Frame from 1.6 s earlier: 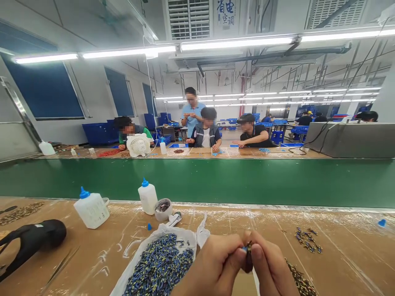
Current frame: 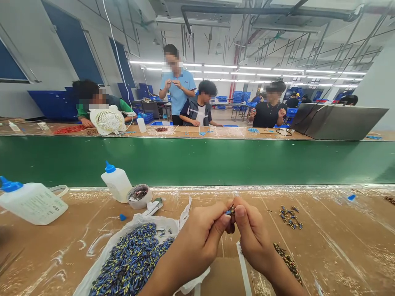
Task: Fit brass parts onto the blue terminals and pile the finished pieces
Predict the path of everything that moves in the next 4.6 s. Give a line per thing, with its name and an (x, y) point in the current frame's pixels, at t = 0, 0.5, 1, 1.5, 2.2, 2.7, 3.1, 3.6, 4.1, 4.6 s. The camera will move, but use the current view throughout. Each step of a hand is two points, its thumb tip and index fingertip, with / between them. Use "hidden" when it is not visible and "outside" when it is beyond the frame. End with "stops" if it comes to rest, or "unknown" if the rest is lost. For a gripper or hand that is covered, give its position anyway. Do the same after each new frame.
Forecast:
blue terminal with brass part: (230, 211) (230, 212) (230, 218) (231, 213) (228, 218) (229, 214) (230, 226) (327, 245) (306, 225) (311, 233)
blue terminal: hidden hidden hidden hidden hidden hidden hidden hidden (169, 230) (166, 252)
left hand: (233, 218)/(234, 234) (233, 219)/(233, 235) (227, 221)/(222, 240) (231, 218)/(231, 235) (227, 222)/(222, 241) (231, 218)/(229, 240) (233, 233)/(231, 249) (166, 265)/(168, 259) (168, 254)/(165, 253) (167, 256)/(161, 257)
right hand: (236, 209)/(233, 231) (234, 213)/(232, 230) (230, 219)/(233, 234) (237, 211)/(233, 230) (227, 219)/(231, 236) (236, 209)/(232, 230) (236, 228)/(235, 233) (327, 246)/(335, 255) (309, 224)/(311, 230) (319, 230)/(322, 231)

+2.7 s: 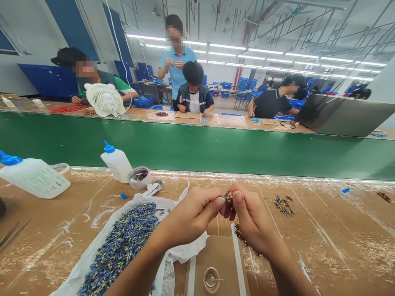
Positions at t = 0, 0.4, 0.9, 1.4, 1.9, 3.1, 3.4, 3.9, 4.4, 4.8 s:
blue terminal with brass part: (226, 197) (226, 209) (313, 230) (297, 212) (300, 220) (303, 219) hidden hidden hidden hidden
blue terminal: hidden hidden hidden (167, 210) (163, 229) (215, 228) (214, 235) (215, 233) (218, 242) (218, 244)
left hand: (228, 201)/(224, 220) (229, 215)/(226, 229) (163, 239)/(165, 235) (165, 231)/(163, 230) (164, 232)/(158, 232) (218, 232)/(211, 225) (215, 234)/(215, 230) (215, 236)/(217, 239) (219, 244)/(223, 244) (218, 247)/(225, 245)
right hand: (234, 193)/(227, 212) (232, 211)/(231, 214) (313, 231)/(319, 238) (299, 212)/(300, 216) (307, 217)/(310, 219) (307, 218)/(306, 220) (308, 219)/(308, 221) (261, 270)/(257, 266) (225, 284)/(223, 286) (221, 271)/(221, 276)

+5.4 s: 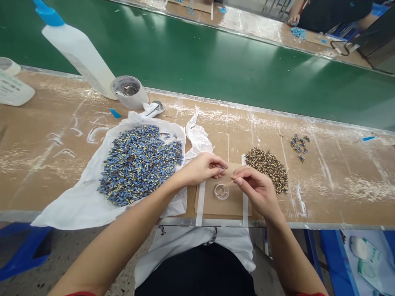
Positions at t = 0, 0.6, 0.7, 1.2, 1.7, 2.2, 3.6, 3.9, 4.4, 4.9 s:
blue terminal: (223, 169) (224, 169) (223, 170) (224, 170) (223, 170) (223, 170) (224, 160) (222, 157) (218, 154) (219, 154)
small brass part: hidden hidden hidden hidden hidden hidden (254, 152) (232, 156) (232, 159) (229, 159)
thin wooden glue pick: (229, 183) (230, 166) (230, 166) (229, 166) (227, 165) (235, 169) (222, 190) stops
left hand: (223, 172)/(229, 170) (222, 173)/(231, 173) (223, 173)/(231, 173) (221, 174)/(230, 174) (222, 174)/(229, 173) (221, 173)/(229, 174) (223, 162)/(227, 161) (222, 160)/(226, 158) (219, 156)/(222, 154) (220, 156)/(223, 155)
right hand: (236, 180)/(235, 181) (237, 165)/(236, 168) (236, 165)/(235, 168) (234, 165)/(233, 169) (234, 164)/(232, 168) (242, 170)/(240, 172) (258, 155)/(253, 155) (237, 153)/(233, 155) (237, 159)/(231, 155) (233, 157)/(233, 160)

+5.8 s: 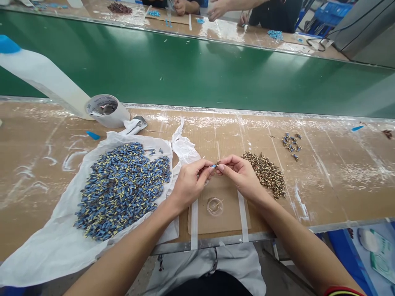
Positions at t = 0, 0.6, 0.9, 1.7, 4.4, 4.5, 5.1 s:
blue terminal: (214, 166) (215, 172) (215, 172) (214, 170) (205, 179) (206, 178) (210, 170)
left hand: (212, 169)/(216, 172) (211, 172)/(216, 176) (212, 172)/(216, 179) (215, 173)/(218, 174) (206, 182)/(196, 187) (209, 184)/(200, 190) (214, 174)/(211, 185)
right hand: (218, 167)/(220, 166) (218, 172)/(222, 173) stops

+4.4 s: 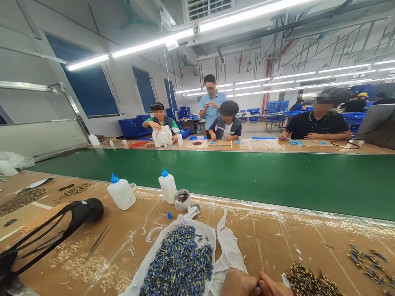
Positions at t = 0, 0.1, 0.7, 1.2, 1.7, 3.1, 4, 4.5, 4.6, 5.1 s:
blue terminal: (258, 289) (258, 286) (260, 268) (274, 264) (381, 258) hidden hidden hidden hidden hidden
small brass part: hidden hidden (264, 263) (278, 263) (383, 254) hidden hidden hidden hidden hidden
left hand: outside outside (264, 274)/(264, 292) (246, 258)/(250, 257) (216, 244)/(212, 244) unknown

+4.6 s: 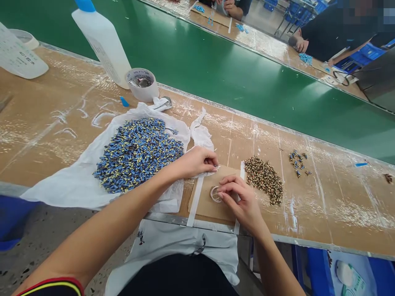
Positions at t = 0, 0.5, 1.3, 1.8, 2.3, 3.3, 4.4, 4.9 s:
small brass part: hidden hidden hidden hidden hidden hidden (258, 151) (230, 158)
thin wooden glue pick: (217, 193) (228, 183) (223, 165) (222, 165) (221, 165) (218, 192) stops
right hand: (221, 193)/(219, 194) (236, 178)/(234, 180) (229, 164)/(228, 165) (227, 164)/(225, 166) (227, 165)/(225, 167) (247, 178)/(245, 170) (261, 153)/(257, 154) (232, 161)/(232, 159)

